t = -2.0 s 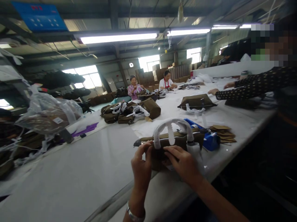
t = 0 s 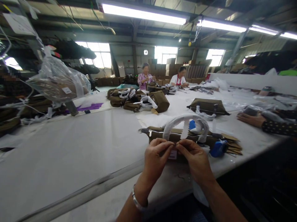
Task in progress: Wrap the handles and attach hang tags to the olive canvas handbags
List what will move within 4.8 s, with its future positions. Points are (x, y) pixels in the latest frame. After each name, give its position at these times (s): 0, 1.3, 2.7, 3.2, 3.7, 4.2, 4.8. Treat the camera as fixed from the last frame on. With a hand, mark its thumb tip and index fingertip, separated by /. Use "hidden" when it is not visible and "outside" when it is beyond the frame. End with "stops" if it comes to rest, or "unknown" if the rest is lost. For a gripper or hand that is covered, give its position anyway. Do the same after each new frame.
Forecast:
olive canvas handbag with wrapped handles: (179, 142) (178, 141) (179, 157) (179, 157) (181, 152) (184, 102) (184, 102)
brown hang tag with white label: (173, 154) (172, 156) (176, 153) (174, 152) (167, 141) hidden hidden
left hand: (172, 146)/(175, 144) (171, 148)/(174, 150) (182, 158)/(180, 144) (177, 157)/(177, 147) (153, 150)/(148, 139) (180, 125)/(182, 125) (155, 128)/(156, 133)
right hand: (178, 145)/(179, 144) (175, 151)/(174, 149) (181, 155)/(178, 141) (183, 154)/(178, 144) (214, 153)/(206, 146) (179, 118)/(175, 116) (134, 102)/(133, 106)

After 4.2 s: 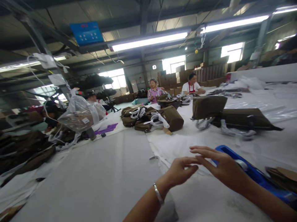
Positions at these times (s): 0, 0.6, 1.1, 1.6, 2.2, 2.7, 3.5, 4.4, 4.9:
olive canvas handbag with wrapped handles: (145, 125) (145, 126) (142, 119) (136, 125) (116, 148) outside outside outside (203, 210)
left hand: (201, 168)/(204, 165) (169, 159)/(171, 163) (158, 160)/(157, 152) (152, 154)/(145, 146) (121, 177)/(129, 162) (160, 206)/(174, 209) outside outside outside
right hand: (197, 157)/(191, 152) (144, 124)/(143, 128) (145, 111)/(144, 113) (140, 101)/(141, 103) (143, 111)/(127, 165) outside (254, 196)/(243, 191) outside outside

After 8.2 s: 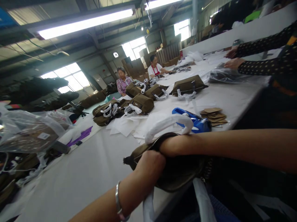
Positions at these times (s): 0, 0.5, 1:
olive canvas handbag with wrapped handles: (172, 165) (172, 158) (166, 154)
left hand: (156, 159)/(160, 166) (174, 160)/(183, 163) (116, 129)/(119, 131)

